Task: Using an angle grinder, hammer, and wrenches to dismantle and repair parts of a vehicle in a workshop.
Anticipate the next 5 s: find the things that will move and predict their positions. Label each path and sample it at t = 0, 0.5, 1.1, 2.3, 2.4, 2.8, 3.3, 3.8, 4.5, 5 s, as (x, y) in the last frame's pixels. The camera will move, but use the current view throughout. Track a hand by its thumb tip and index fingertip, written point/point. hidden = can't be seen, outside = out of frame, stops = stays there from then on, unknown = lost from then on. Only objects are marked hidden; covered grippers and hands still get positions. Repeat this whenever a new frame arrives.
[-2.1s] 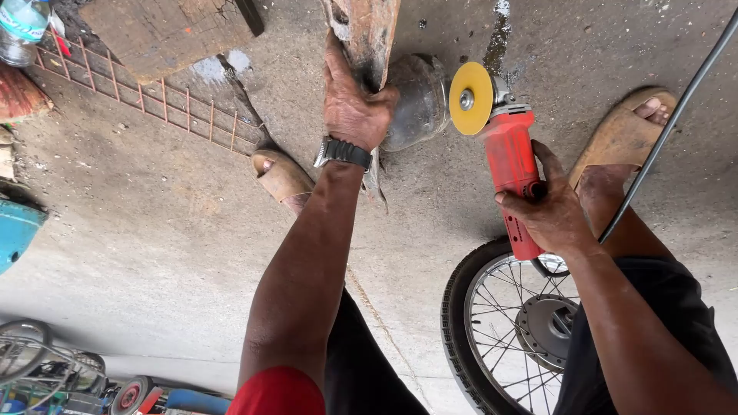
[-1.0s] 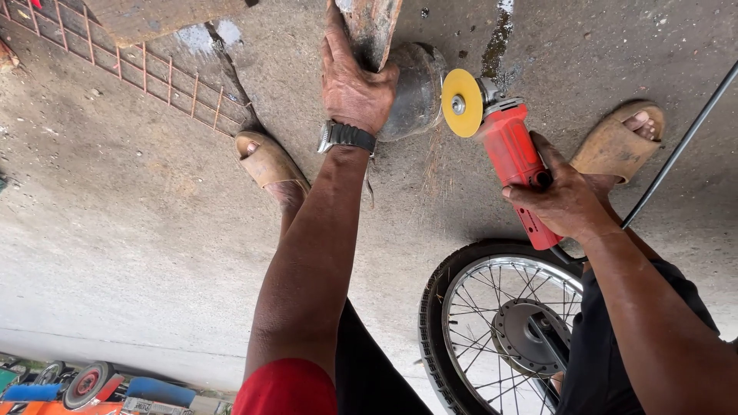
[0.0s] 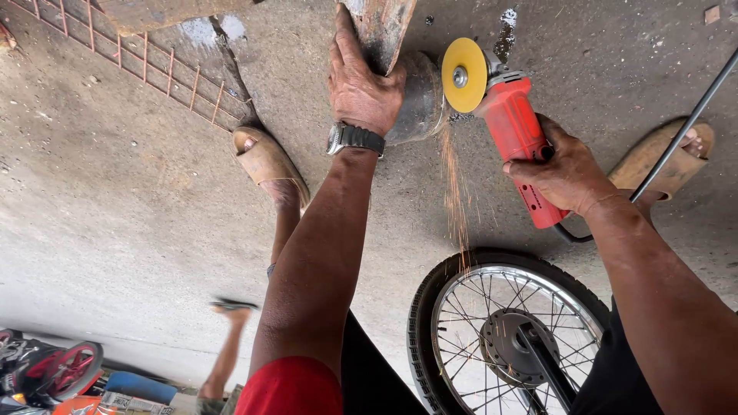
red angle grinder with yellow disc: (514, 130) (512, 121) (515, 145) (513, 151) (512, 163) (514, 131) (514, 140) (512, 147) (512, 144) (511, 152)
dark metal canister on rusty bracket: (406, 89) (408, 87) (409, 88) (410, 90) (411, 90) (412, 92) (416, 93) stops
left hand: (401, 69)/(335, 10) (402, 69)/(334, 12) (397, 74)/(338, 9) (401, 74)/(338, 12) (402, 69)/(338, 12) (407, 71)/(343, 12) (409, 70)/(346, 11) stops
right hand: (509, 169)/(517, 125) (505, 156)/(514, 112) (512, 182)/(525, 133) (507, 188)/(523, 139) (508, 200)/(518, 157) (509, 170)/(517, 130) (507, 176)/(516, 141) (504, 184)/(517, 147) (503, 182)/(517, 142) (502, 188)/(516, 149)

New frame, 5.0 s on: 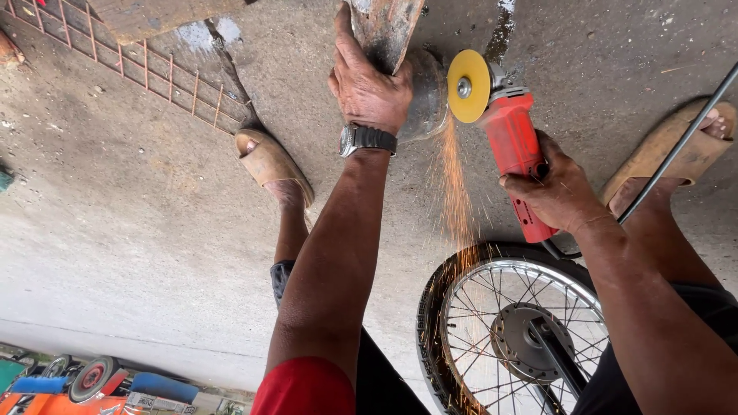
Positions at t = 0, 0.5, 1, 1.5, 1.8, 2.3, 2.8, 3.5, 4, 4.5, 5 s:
red angle grinder with yellow disc: (513, 142) (511, 147) (502, 159) (512, 135) (513, 128) (512, 134) (513, 137) (515, 125) (514, 121) (514, 115) (511, 113)
right hand: (505, 180)/(519, 139) (502, 184)/(516, 145) (495, 194)/(506, 160) (505, 173)/(520, 133) (506, 166)/(522, 121) (508, 172)/(517, 133) (510, 174)/(517, 135) (510, 164)/(519, 122) (511, 161)/(518, 121) (510, 154)/(519, 112) (505, 153)/(514, 116)

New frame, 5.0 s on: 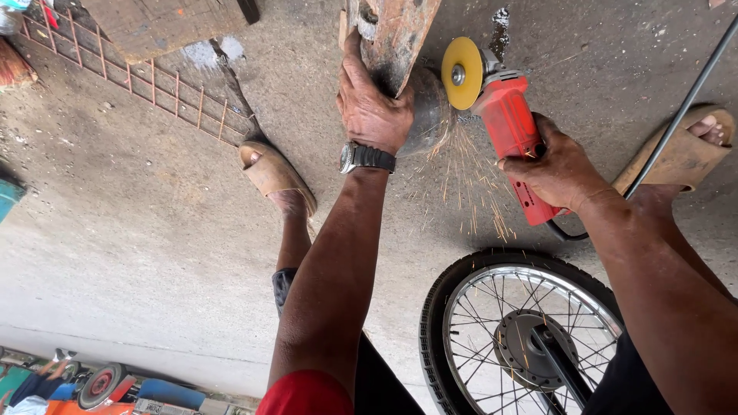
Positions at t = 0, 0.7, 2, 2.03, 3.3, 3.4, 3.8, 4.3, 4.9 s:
red angle grinder with yellow disc: (509, 126) (507, 122) (549, 200) (557, 196) (489, 202) (487, 201) (483, 201) (485, 190) (487, 186)
dark metal canister on rusty bracket: (416, 100) (415, 103) (382, 92) (386, 87) (343, 145) (343, 146) (345, 137) (350, 139) (360, 139)
left hand: (409, 91)/(352, 34) (407, 88)/(349, 30) (366, 98)/(319, 25) (364, 97)/(319, 23) (341, 196)/(293, 143) (346, 195)/(294, 144) (351, 189)/(295, 140) (355, 192)/(299, 144) (367, 196)/(315, 148)
right hand: (503, 165)/(512, 128) (502, 160)/(513, 120) (536, 245)/(558, 197) (538, 244)/(560, 198) (486, 247)/(501, 203) (482, 245)/(497, 205) (479, 245)/(498, 201) (482, 234)/(496, 195) (482, 230)/(497, 198)

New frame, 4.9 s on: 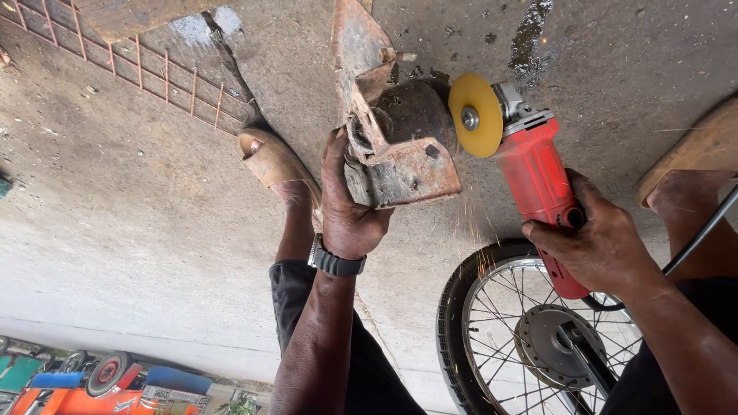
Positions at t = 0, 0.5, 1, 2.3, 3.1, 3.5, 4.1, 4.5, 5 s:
red angle grinder with yellow disc: (535, 178) (528, 169) (529, 163) (546, 178) (580, 174) (603, 170) (622, 246) hidden hidden
dark metal canister on rusty bracket: (392, 124) (385, 119) (389, 118) (345, 127) (289, 179) (305, 176) (326, 120) stops
left hand: (398, 191)/(340, 137) (395, 186)/(334, 135) (400, 187)/(336, 135) (347, 189)/(291, 154) (311, 219)/(247, 192) (287, 188)/(232, 163) (437, 318)/(421, 273) outside unknown
right hand: (530, 229)/(546, 191) (524, 221)/(542, 187) (523, 216)/(545, 179) (543, 235)/(565, 184) (566, 222)/(588, 191) (583, 216)/(610, 188) (588, 294)/(610, 281) unknown

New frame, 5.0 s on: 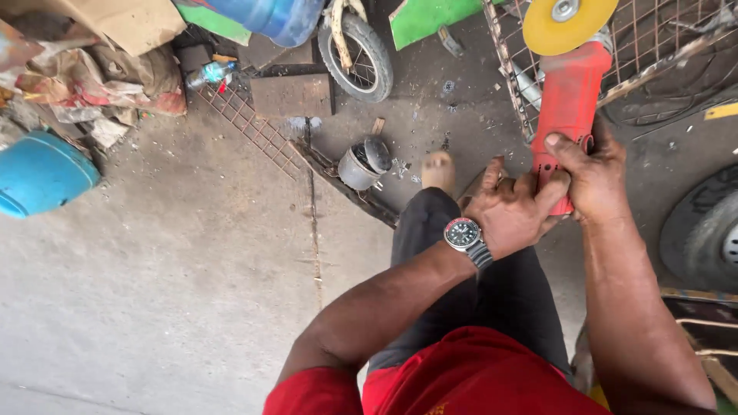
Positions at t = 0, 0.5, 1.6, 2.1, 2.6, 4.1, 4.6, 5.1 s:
red angle grinder with yellow disc: (567, 104) (558, 25) outside outside outside outside outside outside
left hand: (562, 211)/(557, 179) (505, 90)/(506, 79) outside outside unknown
right hand: (553, 143)/(565, 122) (530, 89)/(564, 45) outside unknown

